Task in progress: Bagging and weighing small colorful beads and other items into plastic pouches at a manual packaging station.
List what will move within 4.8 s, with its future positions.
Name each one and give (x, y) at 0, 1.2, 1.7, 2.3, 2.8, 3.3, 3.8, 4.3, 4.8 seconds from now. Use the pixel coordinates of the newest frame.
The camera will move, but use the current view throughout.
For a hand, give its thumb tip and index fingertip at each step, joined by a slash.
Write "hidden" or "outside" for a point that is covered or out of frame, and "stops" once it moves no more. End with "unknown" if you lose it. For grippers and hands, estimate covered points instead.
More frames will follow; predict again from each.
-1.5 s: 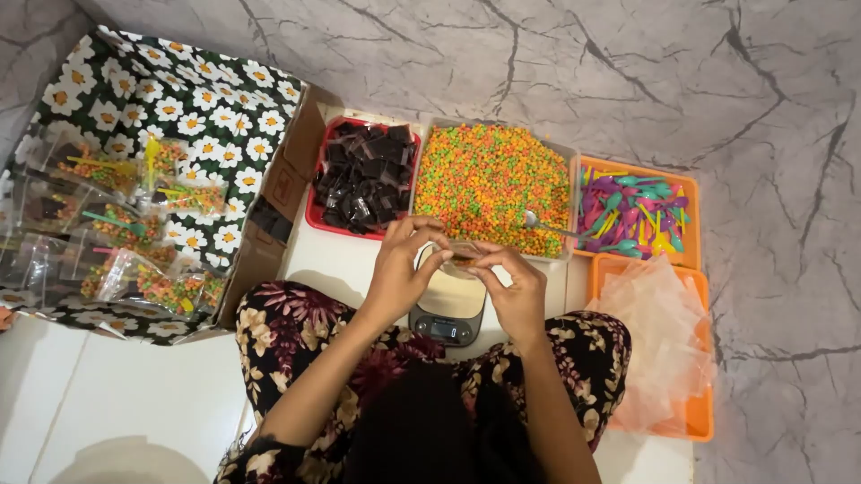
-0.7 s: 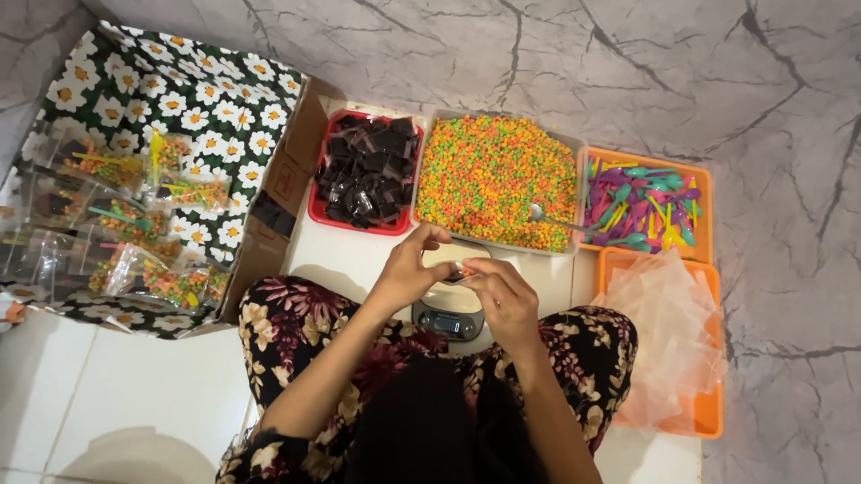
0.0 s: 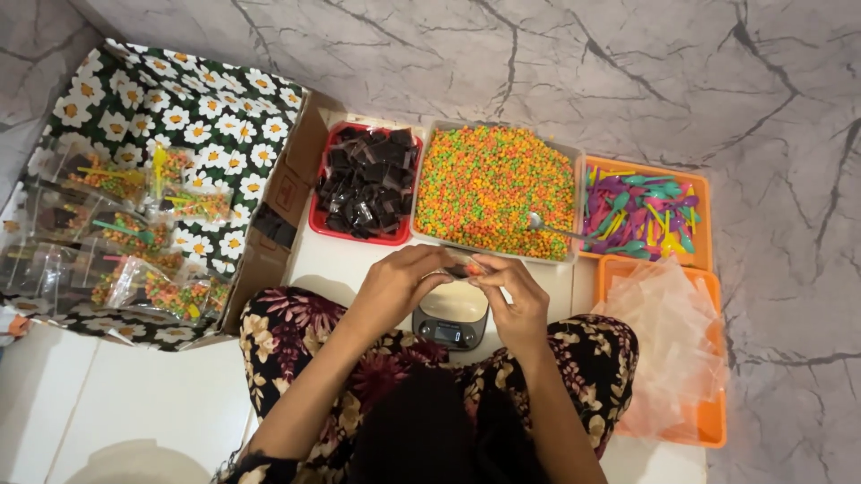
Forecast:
clear pouch of beads with yellow spoon: (464, 270) (460, 294) (456, 298) (451, 303) (451, 307) (462, 316) (469, 320) (468, 320) (468, 307)
left hand: (448, 279)/(450, 267) (450, 286)/(454, 281) (461, 279)/(461, 282) (455, 284)/(463, 277) (462, 291)/(462, 281) (474, 306)/(462, 293) (481, 306)/(468, 297) (483, 307)/(471, 294) (481, 300)/(472, 278)
right hand: (474, 276)/(476, 281) (482, 280)/(483, 285) (462, 295)/(465, 273) (467, 297)/(458, 284) (475, 297)/(471, 287) (482, 303)/(494, 285) (489, 304)/(505, 292) (491, 303)/(508, 290) (486, 293)/(510, 278)

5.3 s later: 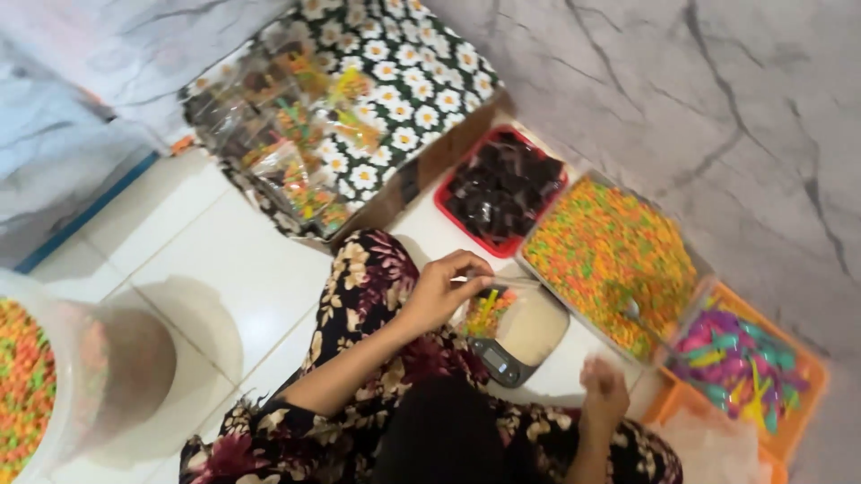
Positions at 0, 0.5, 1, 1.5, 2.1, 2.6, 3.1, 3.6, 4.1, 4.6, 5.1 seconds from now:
clear pouch of beads with yellow spoon: (490, 308) (317, 149) (353, 144) (362, 159) stops
clear plastic zip pouch: hidden hidden hidden hidden hidden hidden outside outside (663, 446) (634, 438) (657, 438)
left hand: (488, 283)/(490, 280) (283, 134)/(285, 131) (357, 146)/(321, 111) (516, 246)/(517, 211) (499, 275)/(505, 255) (516, 308)/(528, 289) (526, 325)/(536, 307) (573, 371)/(584, 354) (655, 454)/(684, 414) (620, 446)/(652, 425) (640, 475)/(677, 434)
right hand: (591, 371)/(594, 367) (590, 357)/(592, 352) (619, 389)/(621, 386) (640, 430)/(644, 422) outside outside outside outside (682, 469)/(700, 463) (658, 457)/(660, 466) (677, 469)/(680, 482)

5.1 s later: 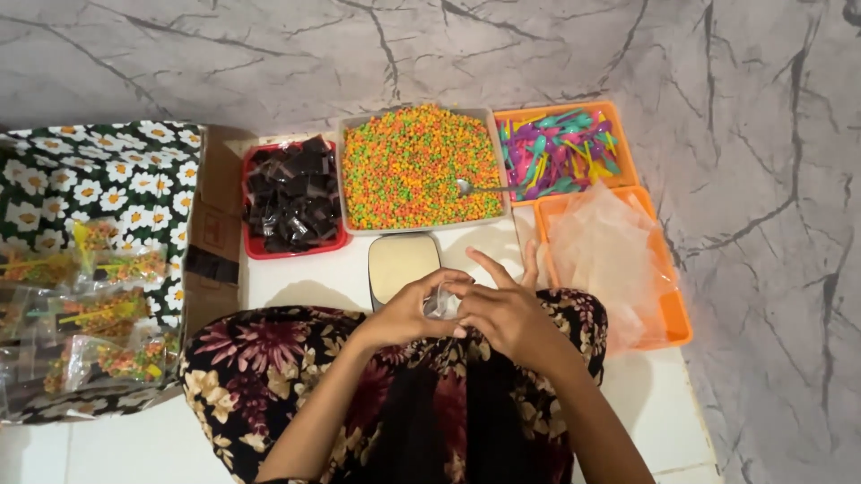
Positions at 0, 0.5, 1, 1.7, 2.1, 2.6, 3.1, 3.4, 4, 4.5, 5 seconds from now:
clear plastic zip pouch: (444, 304) (447, 278) (474, 239) (521, 219) (510, 236) (458, 298) (415, 321) (397, 314) (393, 292) (398, 265) (419, 240)
small purple plastic spoon: hidden hidden hidden hidden (551, 186) (500, 261) (439, 285) (407, 300) (357, 294) (394, 264) (392, 249)
metal spoon: (482, 188) (482, 188) (482, 188) (482, 188) (482, 188) (482, 188) (482, 188) (482, 188) (482, 188) (481, 213) (459, 209)
left hand: (463, 336)/(469, 279) (469, 297)/(457, 258) (498, 256)/(481, 221) (543, 238)/(527, 201) (529, 258)/(515, 217) (475, 320)/(469, 274) (437, 343)/(428, 292) (420, 336)/(407, 279) (418, 300)/(407, 260) (416, 276)/(396, 242) (436, 257)/(417, 219)
right hand: (457, 315)/(469, 320) (521, 236)/(521, 226) (541, 206)/(538, 200) (534, 195)/(548, 176) (541, 199)/(561, 178) (496, 265)/(519, 222) (436, 288)/(457, 242) (424, 293)/(420, 272) (410, 283)/(401, 282) (514, 214)/(525, 202) (478, 200)/(477, 191)

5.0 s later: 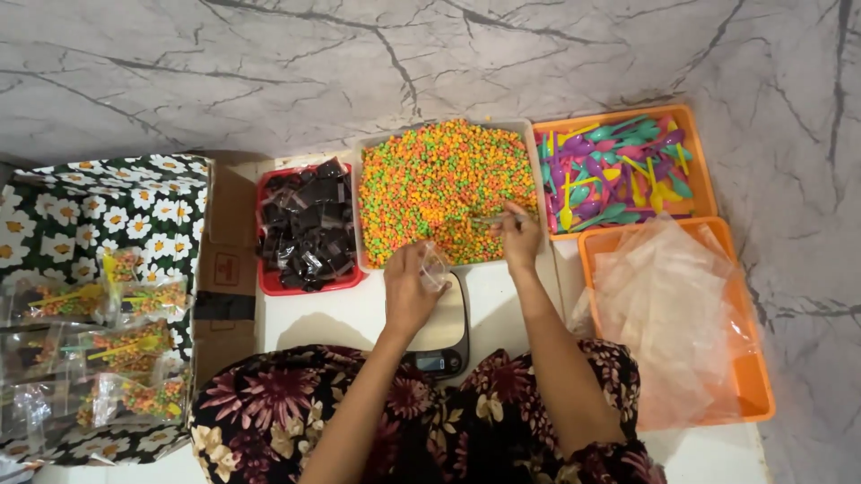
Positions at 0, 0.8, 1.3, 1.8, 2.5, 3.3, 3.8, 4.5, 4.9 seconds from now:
clear plastic zip pouch: (432, 269) (438, 225) (414, 235) (417, 241) (414, 217) (435, 213) (420, 214) (412, 270) (405, 293)
small purple plastic spoon: (399, 282) (397, 252) hidden hidden hidden hidden hidden hidden (383, 318)
metal spoon: (487, 221) (475, 208) (527, 234) (491, 206) (512, 200) (473, 208) (522, 215) (486, 230) (486, 230)
left hand: (450, 288)/(430, 247) (458, 239)/(433, 202) (434, 241)/(407, 217) (430, 256)/(406, 220) (435, 230)/(406, 193) (446, 232)/(425, 193) (448, 226)/(419, 179) (406, 258)/(409, 243) (356, 286)/(342, 259)
right hand: (506, 215)/(506, 203) (486, 203)/(484, 171) (541, 222)/(542, 203) (529, 201)/(537, 184) (527, 204)/(533, 181) (502, 198)/(507, 172) (539, 215)/(544, 195) (454, 258)/(459, 222) (432, 288)/(434, 277)

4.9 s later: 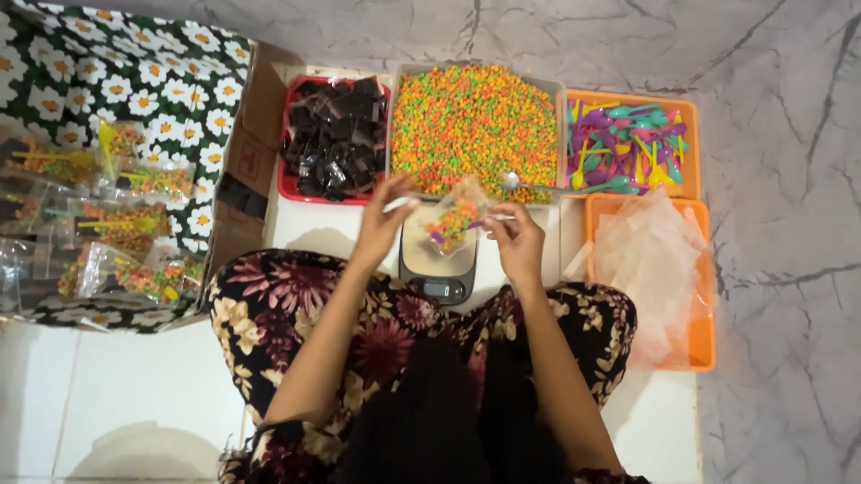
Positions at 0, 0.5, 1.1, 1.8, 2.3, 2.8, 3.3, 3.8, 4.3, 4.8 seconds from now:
clear plastic zip pouch: (457, 219) (442, 245) (442, 245) (442, 245) (440, 241) (414, 190) (390, 173) (392, 170) (394, 168) (399, 179)
small purple plastic spoon: (441, 235) (429, 253) (429, 253) (429, 253) (426, 245) hidden hidden hidden hidden hidden
small dark brown sachet: hidden hidden hidden hidden hidden hidden hidden (356, 174) (352, 169) (392, 160)
left hand: (419, 200)/(408, 172) (370, 245)/(363, 229) (360, 252)/(375, 255) (369, 251)/(352, 217) (379, 236)/(366, 216) (346, 191)/(341, 178) (369, 185)/(373, 180) (368, 181)/(364, 177) (368, 170)/(362, 167) (386, 156)/(382, 151)
right hand: (487, 219)/(493, 208) (482, 247)/(488, 236) (493, 250)/(498, 239) (480, 247)/(490, 239) (472, 242)/(477, 234) (435, 197)/(430, 187) (405, 181)/(398, 172) (410, 177)/(403, 170) (410, 173)/(404, 165) (415, 177)/(405, 175)

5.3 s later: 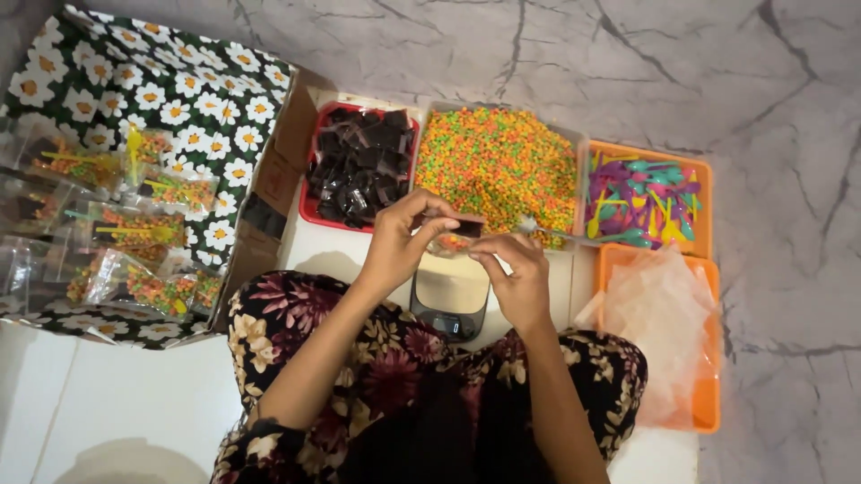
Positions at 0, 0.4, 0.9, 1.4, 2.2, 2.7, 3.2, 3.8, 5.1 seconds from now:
clear plastic zip pouch: (456, 245) (475, 274) (490, 313) (507, 327) (502, 327) (499, 329) (493, 327) (487, 338) (413, 305)
small dark brown sachet: (465, 229) (483, 270) (502, 310) (509, 329) hidden hidden hidden hidden hidden
left hand: (458, 224)/(454, 218) (474, 265)/(469, 259) (494, 298)/(495, 294) (501, 311)/(502, 312) (497, 329)/(484, 322) (493, 330)/(497, 317) (492, 322)/(494, 323) (506, 352)/(501, 331) (400, 295)/(401, 281)
right hand: (472, 251)/(468, 253) (495, 283)/(495, 281) (511, 320)/(514, 323) (520, 337)/(526, 345) (521, 338)/(518, 350) (522, 342)/(517, 349) (503, 340)/(497, 332) (515, 352)/(502, 342) (521, 298)/(535, 277)

